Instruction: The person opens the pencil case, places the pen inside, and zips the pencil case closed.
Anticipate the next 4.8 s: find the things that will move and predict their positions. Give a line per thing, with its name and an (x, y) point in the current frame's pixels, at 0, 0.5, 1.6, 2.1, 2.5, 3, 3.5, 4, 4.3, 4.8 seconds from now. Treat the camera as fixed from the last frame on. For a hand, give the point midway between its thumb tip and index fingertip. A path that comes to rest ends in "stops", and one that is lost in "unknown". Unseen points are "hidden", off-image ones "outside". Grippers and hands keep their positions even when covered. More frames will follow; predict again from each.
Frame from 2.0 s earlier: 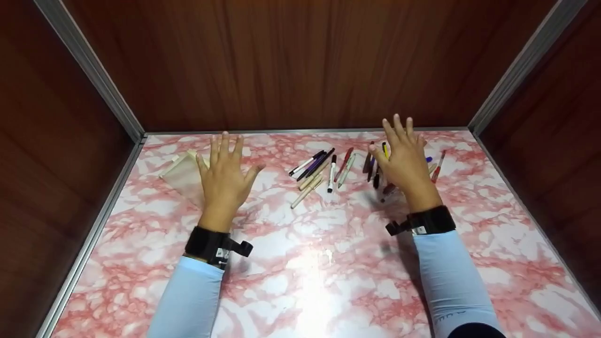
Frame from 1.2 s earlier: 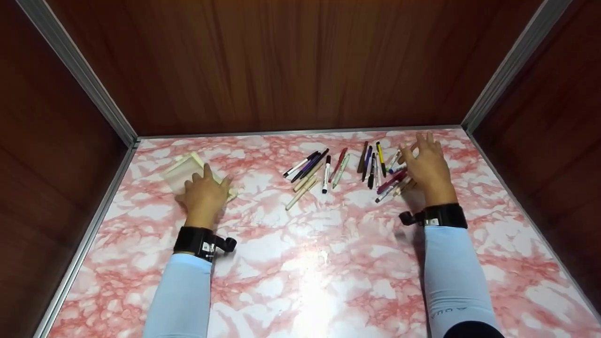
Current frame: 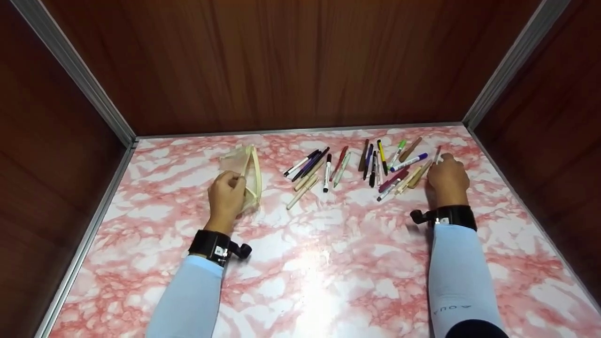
red and white pen: (438, 157) (436, 158) (427, 151) (394, 135) (349, 133) (302, 141) (266, 160) (251, 182) hidden hidden
right hand: (444, 158) (439, 158) (426, 151) (395, 137) (354, 136) (308, 145) (272, 160) (256, 174) (264, 172) (307, 155)

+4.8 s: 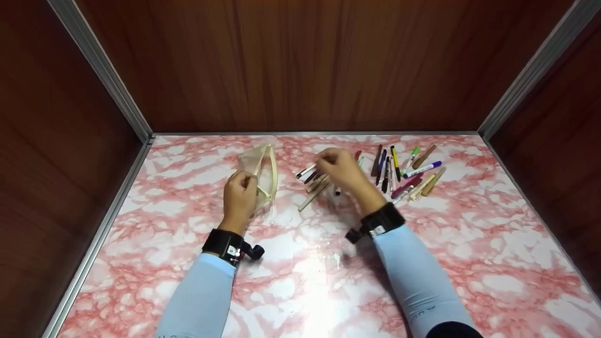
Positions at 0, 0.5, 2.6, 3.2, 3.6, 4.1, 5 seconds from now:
tan pen: (433, 182) (433, 182) (433, 182) (431, 189) (426, 171) (402, 156) (311, 156)
right hand: (320, 158) (385, 147) (443, 171) (451, 165) (442, 152) (415, 138) (329, 140)

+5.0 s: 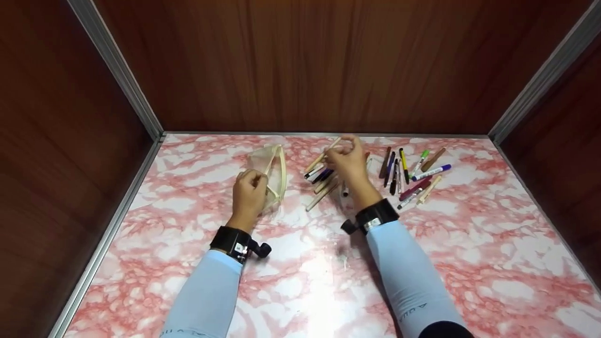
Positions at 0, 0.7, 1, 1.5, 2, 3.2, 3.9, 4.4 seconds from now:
tan pen: (322, 156) (289, 177) (282, 184) hidden hidden hidden hidden hidden
right hand: (338, 141) (298, 166) (289, 172) (294, 175) (335, 154) (444, 157) (444, 174) (441, 177)

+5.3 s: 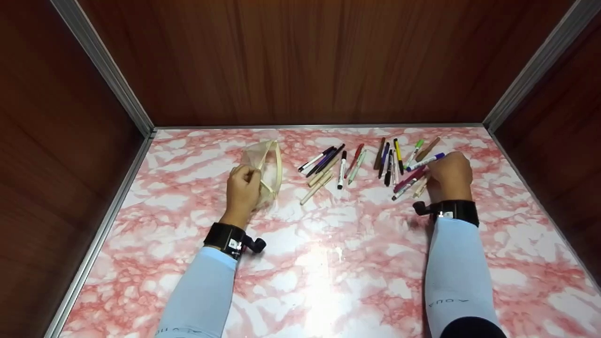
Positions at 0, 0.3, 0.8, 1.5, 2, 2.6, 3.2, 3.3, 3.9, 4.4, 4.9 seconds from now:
cream pen: (425, 173) (426, 170) (397, 147) (321, 150) (284, 169) (271, 174) stops
white marker with brown cap: (404, 190) (404, 190) (404, 190) (404, 190) (404, 190) (404, 190) (404, 190) (404, 190) (404, 190) (404, 190) (416, 184)

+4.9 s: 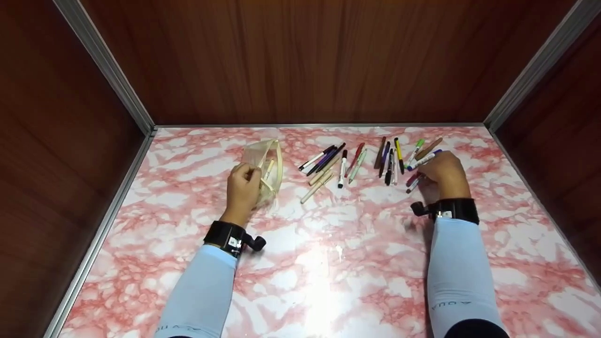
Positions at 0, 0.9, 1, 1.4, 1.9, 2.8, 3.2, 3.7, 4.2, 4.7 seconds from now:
white marker with brown cap: (416, 183) (424, 182) (424, 182) (419, 171) (400, 148) (328, 147) (290, 165) (270, 173) (274, 177) (274, 177)
right hand: (425, 169) (434, 162) (435, 161) (429, 148) (417, 125) (343, 132) (306, 149) (281, 163) (323, 155) (380, 139)

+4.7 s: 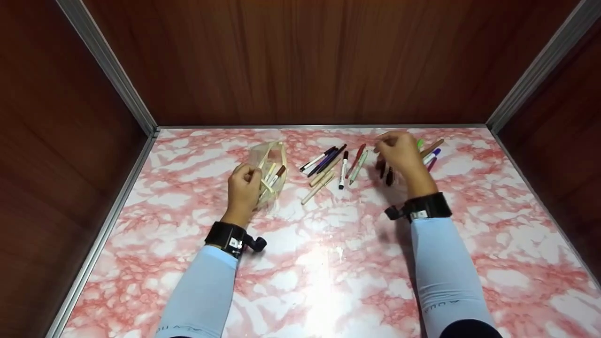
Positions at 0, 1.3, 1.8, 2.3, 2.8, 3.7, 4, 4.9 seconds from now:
magenta pen: (431, 166) (431, 166) (424, 182) (425, 183) (424, 163) (392, 137) (365, 138) (281, 167)
right hand: (381, 140) (428, 166) (433, 171) (439, 165) (433, 146) (408, 121) (381, 124) (290, 156)

